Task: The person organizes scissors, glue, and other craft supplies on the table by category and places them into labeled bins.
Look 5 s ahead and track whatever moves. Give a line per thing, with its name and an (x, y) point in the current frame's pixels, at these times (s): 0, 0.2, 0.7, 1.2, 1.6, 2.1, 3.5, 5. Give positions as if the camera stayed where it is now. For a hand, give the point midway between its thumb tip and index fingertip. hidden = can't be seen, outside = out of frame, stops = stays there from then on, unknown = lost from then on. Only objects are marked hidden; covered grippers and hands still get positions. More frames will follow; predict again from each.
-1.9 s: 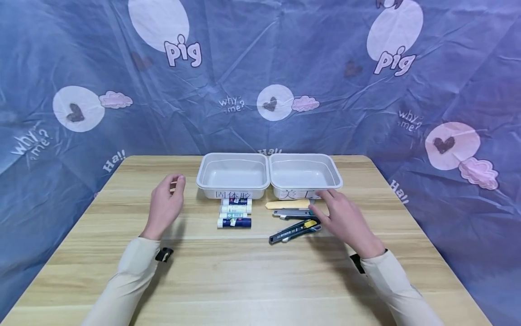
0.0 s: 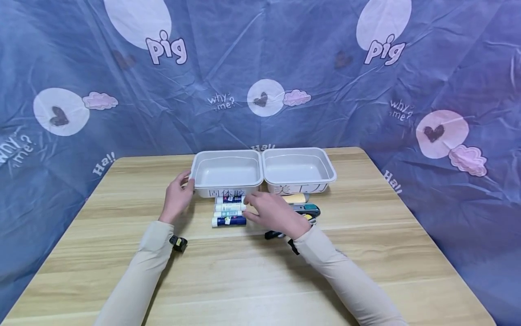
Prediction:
dark blue glue stick: (230, 221) (230, 221) (230, 221) (230, 221) (229, 222) (228, 223) (229, 216) (238, 198)
right hand: (248, 212) (246, 215) (245, 220) (245, 224) (244, 225) (242, 227) (242, 218) (250, 200)

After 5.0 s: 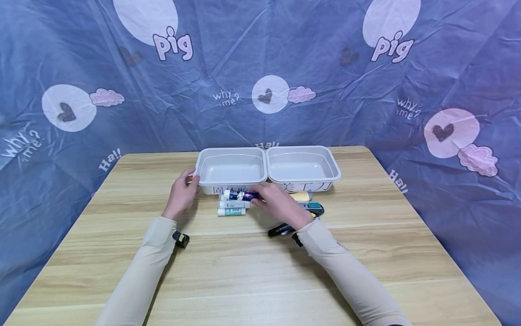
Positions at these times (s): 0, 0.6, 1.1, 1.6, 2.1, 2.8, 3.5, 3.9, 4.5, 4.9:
dark blue glue stick: (242, 196) (248, 188) (254, 184) (257, 180) (258, 178) (258, 178) (257, 177) (259, 175) (260, 176) (235, 172)
right hand: (254, 198) (261, 192) (267, 187) (270, 184) (271, 182) stops

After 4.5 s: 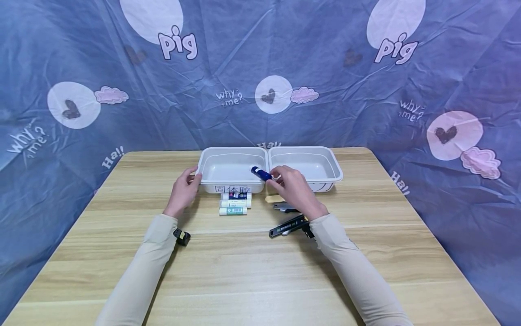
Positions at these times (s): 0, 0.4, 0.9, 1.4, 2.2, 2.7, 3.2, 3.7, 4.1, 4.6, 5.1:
dark blue glue stick: (263, 175) (238, 171) stops
right hand: (273, 180) (273, 179) (272, 181) (269, 184) (259, 193) (253, 201) (249, 208) (249, 210) (249, 212) (249, 216) (249, 219)

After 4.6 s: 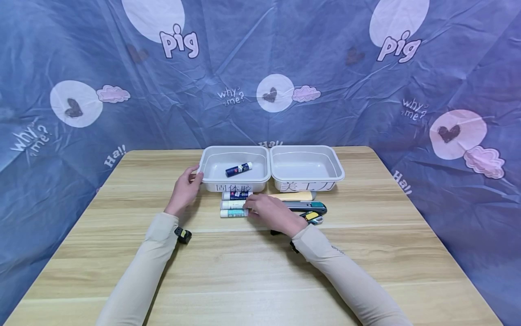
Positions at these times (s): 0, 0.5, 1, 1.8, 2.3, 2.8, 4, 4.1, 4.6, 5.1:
teal and white glue stick: (234, 213) (234, 216) (234, 217) (241, 218) (242, 217) (242, 213) (244, 206) (245, 205) (247, 200) (248, 197)
right hand: (250, 215) (250, 218) (244, 224) (249, 222) (249, 221) (250, 216) (253, 209) (253, 208) (255, 204) (256, 201)

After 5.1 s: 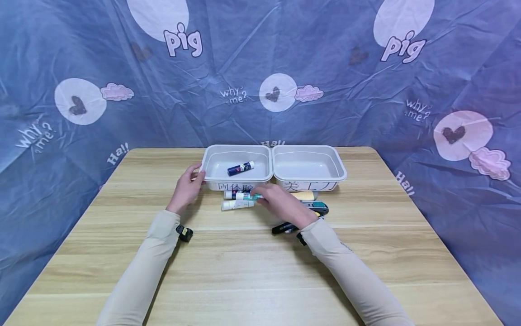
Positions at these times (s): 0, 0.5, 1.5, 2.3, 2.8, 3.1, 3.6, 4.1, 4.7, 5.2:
teal and white glue stick: (250, 197) (252, 192) (259, 183) (261, 179) (260, 177) (260, 175) (261, 173) (262, 173) (260, 177) hidden
right hand: (258, 200) (261, 195) (268, 188) (270, 183) stops

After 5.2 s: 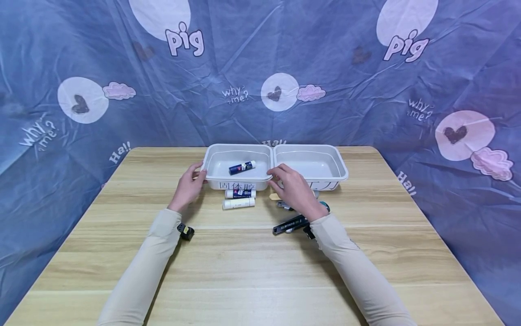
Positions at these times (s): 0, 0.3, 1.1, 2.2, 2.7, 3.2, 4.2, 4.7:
right hand: (272, 179) (271, 181) (257, 191) (245, 200) (245, 206) stops

